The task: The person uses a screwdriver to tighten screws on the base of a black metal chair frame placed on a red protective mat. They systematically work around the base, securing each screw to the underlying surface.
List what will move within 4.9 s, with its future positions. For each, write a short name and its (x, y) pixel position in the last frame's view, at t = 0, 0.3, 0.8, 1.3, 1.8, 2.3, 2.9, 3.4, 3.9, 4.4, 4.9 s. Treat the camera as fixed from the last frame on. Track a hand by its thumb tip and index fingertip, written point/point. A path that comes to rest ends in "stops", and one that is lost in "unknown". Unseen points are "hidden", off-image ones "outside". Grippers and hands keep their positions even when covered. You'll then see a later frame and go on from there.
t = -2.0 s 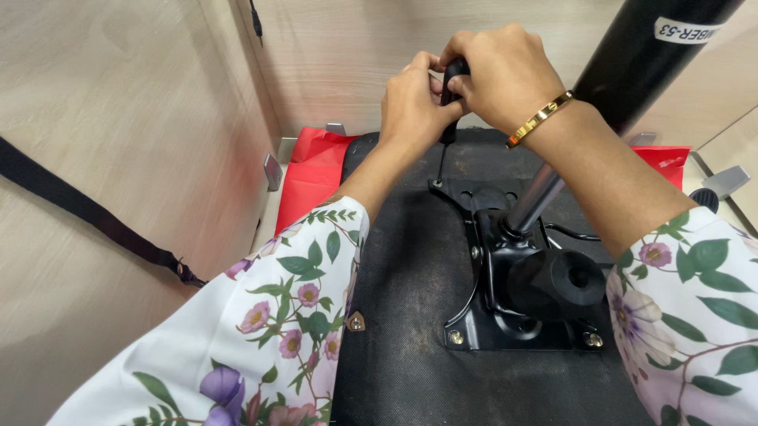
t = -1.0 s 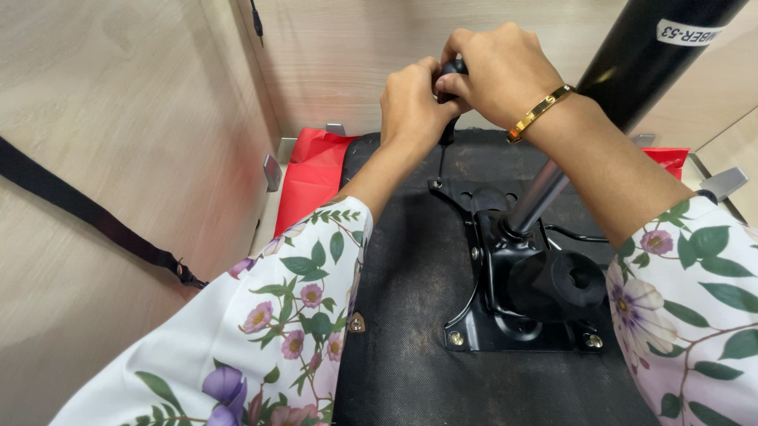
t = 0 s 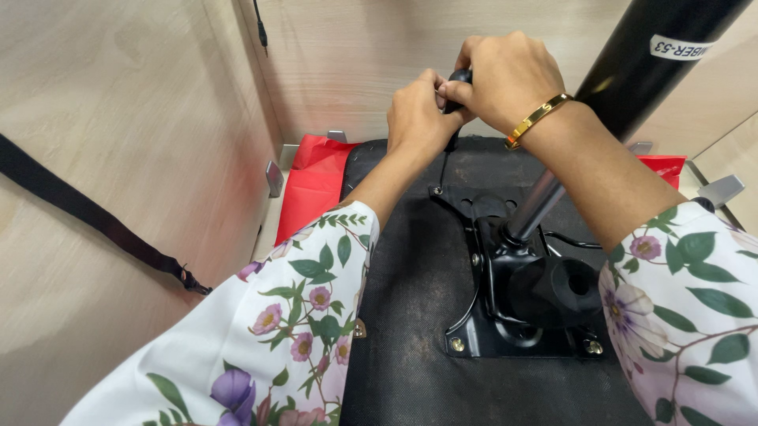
left hand: (474, 114)/(442, 100) (458, 108)/(430, 95) (458, 110)/(438, 98) (472, 107)/(454, 83) (476, 110)/(455, 102) (478, 117)/(461, 87) (473, 124)/(455, 114) (462, 128)/(438, 99) (463, 132)/(447, 111) (469, 138)/(451, 120) (473, 132)/(456, 118)
right hand: (445, 88)/(473, 72) (452, 98)/(439, 58) (427, 83)/(459, 71) (459, 73)/(465, 62) (442, 78)/(481, 61) (451, 81)/(469, 78) (456, 103)/(452, 72) (426, 90)/(466, 85) (439, 108)/(453, 80) (436, 109)/(486, 97) (434, 111)/(452, 99)

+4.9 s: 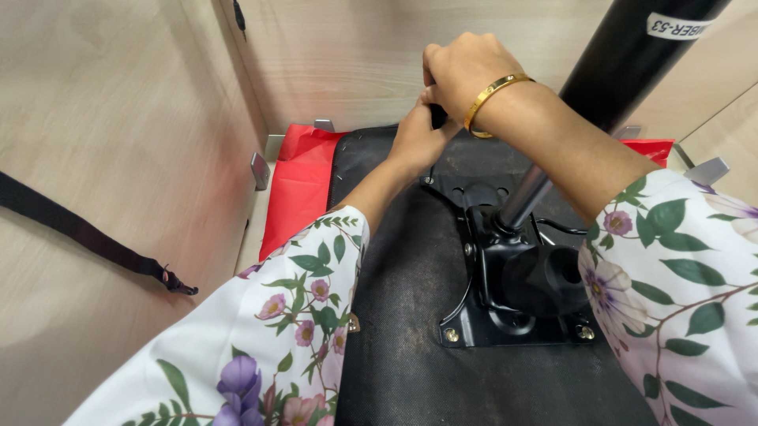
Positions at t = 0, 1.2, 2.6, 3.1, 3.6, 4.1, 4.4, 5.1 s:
left hand: (461, 117)/(444, 102) (421, 227)/(403, 187) (459, 127)/(456, 120) (460, 130)/(449, 124) (459, 128)/(447, 118) (458, 126)/(448, 115) (458, 125)/(452, 106) (452, 130)/(447, 121)
right hand: (420, 95)/(439, 82) (437, 94)/(449, 85) (436, 111)/(462, 92) (438, 118)/(460, 92) (437, 119)/(456, 89) (438, 111)/(456, 87) (432, 113)/(469, 91) (439, 113)/(458, 75)

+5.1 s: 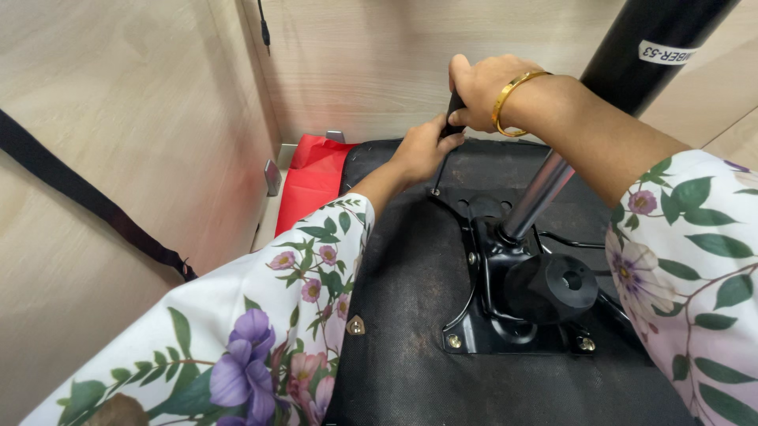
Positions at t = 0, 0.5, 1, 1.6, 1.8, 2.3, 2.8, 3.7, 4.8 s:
left hand: (461, 139)/(456, 130) (464, 134)/(461, 133) (459, 135)/(462, 131) (459, 135)/(453, 134) (459, 141)/(453, 131) (459, 134)/(449, 140) (452, 142)/(439, 140) (472, 131)/(455, 121) (477, 113)/(470, 108)
right hand: (451, 121)/(468, 87) (450, 68)/(485, 81) (443, 102)/(489, 95) (442, 110)/(487, 108) (447, 115)/(491, 105) (424, 109)/(466, 92) (441, 123)/(442, 104) (448, 115)/(457, 99) (441, 116)/(458, 92)

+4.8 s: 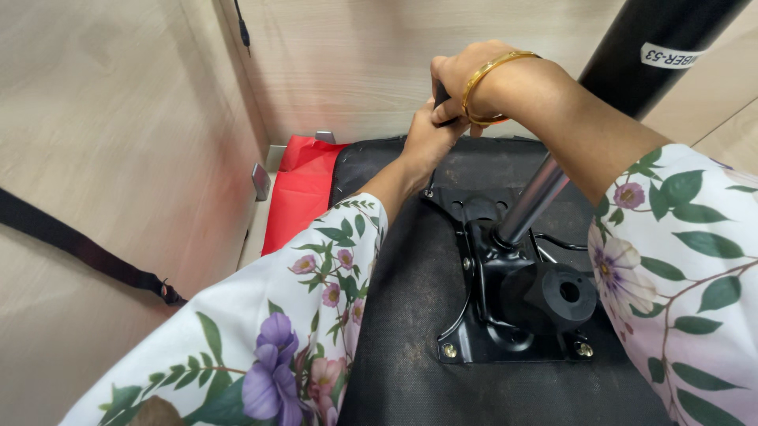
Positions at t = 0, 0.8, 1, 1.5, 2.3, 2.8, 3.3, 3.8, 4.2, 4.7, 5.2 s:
black-handled screwdriver: (441, 124) (442, 132) (445, 129) (445, 129) (439, 131) (450, 128) (447, 121) (440, 119) (440, 121) (441, 144) (451, 183)
left hand: (473, 115)/(466, 109) (463, 124)/(473, 128) (478, 122)/(478, 124) (474, 124)/(458, 114) (472, 126)/(459, 118) (483, 124)/(473, 115) (478, 120)/(468, 125) (475, 119)/(469, 129) (473, 112)/(465, 123) (457, 160)/(432, 131) (443, 331)/(428, 274)
right hand: (435, 119)/(453, 93) (422, 106)/(467, 124) (429, 107)/(472, 124) (429, 117)/(456, 100) (422, 117)/(456, 99) (432, 114)/(459, 97) (426, 107)/(459, 91) (420, 108)/(447, 97) (413, 115)/(439, 100) (430, 118)/(448, 97) (441, 189)/(456, 164)

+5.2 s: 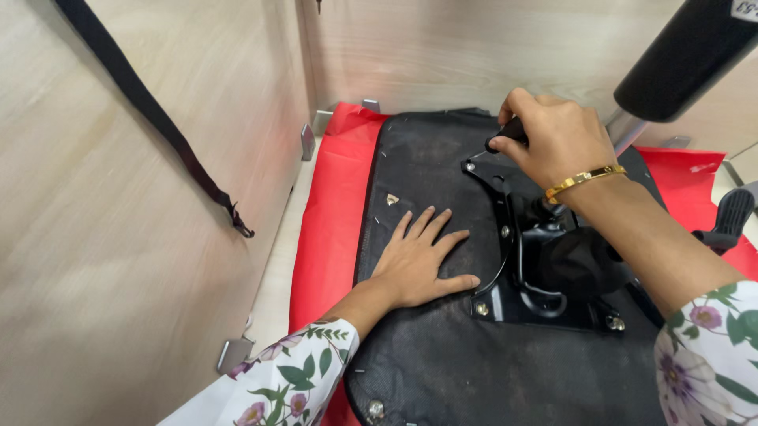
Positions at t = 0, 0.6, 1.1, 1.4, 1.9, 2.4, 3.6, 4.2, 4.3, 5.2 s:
black-handled screwdriver: (503, 137) (507, 179) (505, 183) (504, 183) (504, 187) (505, 185) (491, 182) (487, 189) (484, 192) (379, 381)
left hand: (474, 283)/(463, 232) (480, 315)/(469, 243) (477, 314)/(472, 249) (431, 294)/(428, 247) (411, 245)/(393, 199) (407, 248)/(391, 198) outside/(366, 348) (363, 414)/(362, 397) (357, 411)/(356, 396) (356, 411)/(357, 404)
right hand: (493, 142)/(512, 118) (512, 179)/(540, 156) (507, 184)/(538, 167) (508, 182)/(540, 166) (508, 183)/(538, 168) (510, 183)/(539, 168) (525, 190)/(542, 178) (482, 187)/(516, 158) (488, 191)/(517, 156) (364, 371)/(384, 302)

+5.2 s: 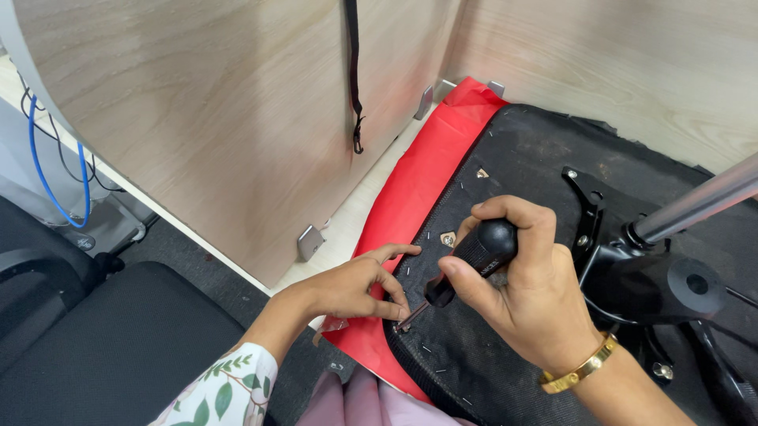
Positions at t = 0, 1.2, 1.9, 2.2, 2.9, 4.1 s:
black-handled screwdriver: (457, 272) (458, 270) (466, 279) (450, 277) (444, 278) (473, 257)
left hand: (402, 320)/(403, 319) (410, 346)/(402, 319) (409, 341)/(403, 318) (407, 344)/(400, 319) (408, 345)/(396, 321) (469, 297)/(467, 238)
right hand: (445, 263)/(491, 207) (451, 252)/(501, 204) (460, 256)/(515, 217) (441, 260)/(490, 216) (421, 231)/(488, 242) (443, 247)/(487, 201)

